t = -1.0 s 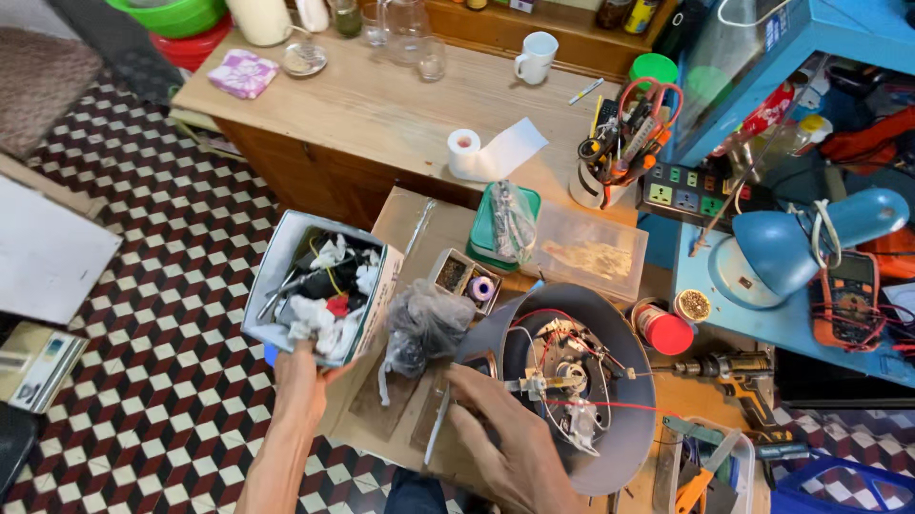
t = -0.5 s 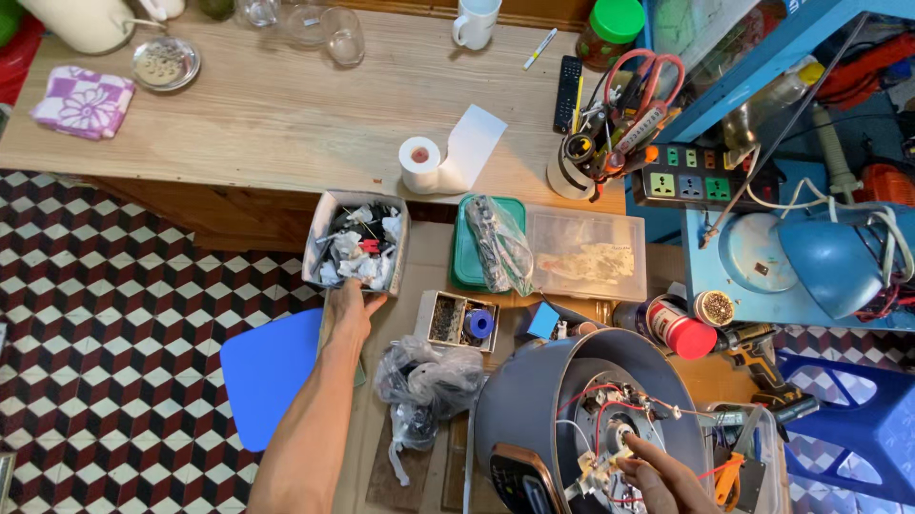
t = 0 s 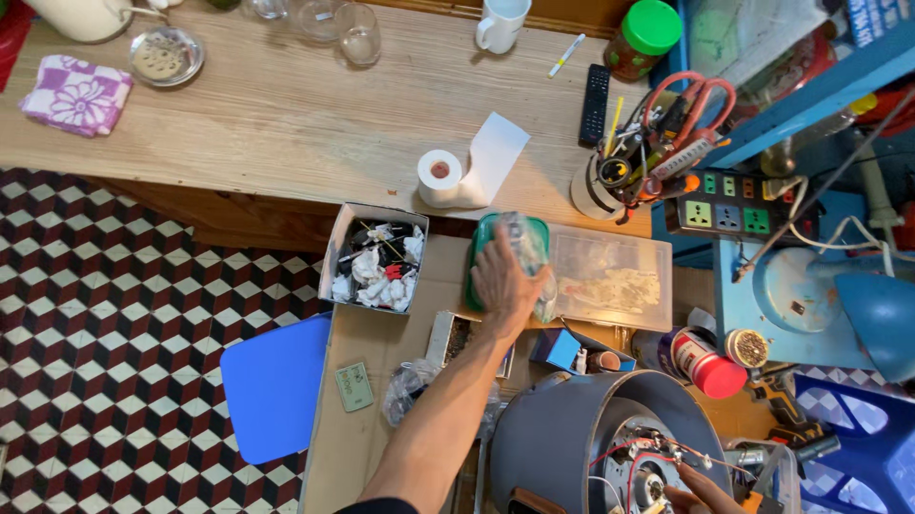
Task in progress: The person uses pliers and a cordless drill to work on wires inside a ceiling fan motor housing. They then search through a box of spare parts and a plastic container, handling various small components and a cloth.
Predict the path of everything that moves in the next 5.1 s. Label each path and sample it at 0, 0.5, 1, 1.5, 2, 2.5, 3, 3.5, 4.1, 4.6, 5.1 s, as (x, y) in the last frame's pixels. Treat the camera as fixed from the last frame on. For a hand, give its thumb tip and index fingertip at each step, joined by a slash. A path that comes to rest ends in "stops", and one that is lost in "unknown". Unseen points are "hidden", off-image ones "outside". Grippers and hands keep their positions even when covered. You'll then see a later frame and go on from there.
clear plastic bag of parts: (528, 257) (375, 228) (350, 277) stops
green plastic lid: (508, 261) (508, 261) (514, 264) (514, 267) (517, 287) outside outside outside outside outside outside
white plastic container of components: hidden hidden hidden (544, 274) (547, 283) outside outside outside (731, 500) outside (740, 513)
left hand: (551, 264)/(493, 213) (380, 257)/(348, 205) (565, 311)/(506, 238) (550, 293)/(500, 216) (514, 350)/(475, 235) outside outside outside (709, 487)/(684, 498) (697, 481)/(701, 495) (707, 497)/(683, 473)
right hand: (685, 470)/(672, 446) (674, 468)/(662, 447) (579, 503)/(570, 465) outside outside outside outside outside (778, 462)/(758, 462) (822, 485)/outside (822, 496)/outside

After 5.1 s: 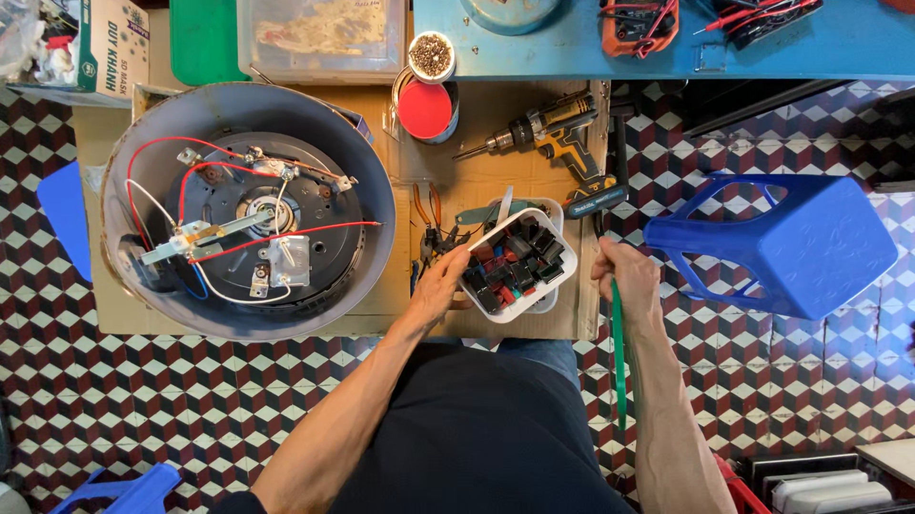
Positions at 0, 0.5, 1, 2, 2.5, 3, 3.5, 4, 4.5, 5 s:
green plastic lid: (619, 354) (608, 353) (612, 355) (606, 346) (631, 333) (624, 336) (533, 289) (511, 253) (511, 251) (567, 303)
white plastic container of components: (516, 264) (514, 262) (509, 259) (509, 262) (510, 264) (510, 265) (499, 256) (509, 252) (512, 254) (568, 305)
left hand: (467, 247)/(475, 239) (458, 246)/(478, 238) (455, 239)/(474, 237) (454, 251)/(475, 242) (446, 292)/(440, 272) (451, 288)/(423, 257) (470, 264)/(451, 235) (471, 246)/(466, 225) (474, 240)/(479, 227) (505, 282)/(523, 249)
right hand: (606, 240)/(595, 262) (576, 248)/(568, 241) (572, 242)/(568, 236) (565, 244)/(565, 247) (568, 243)/(571, 247) (563, 245)/(568, 247) (582, 177)/(577, 194) (563, 205)/(571, 200) (559, 223)/(554, 221) (606, 289)/(630, 245)

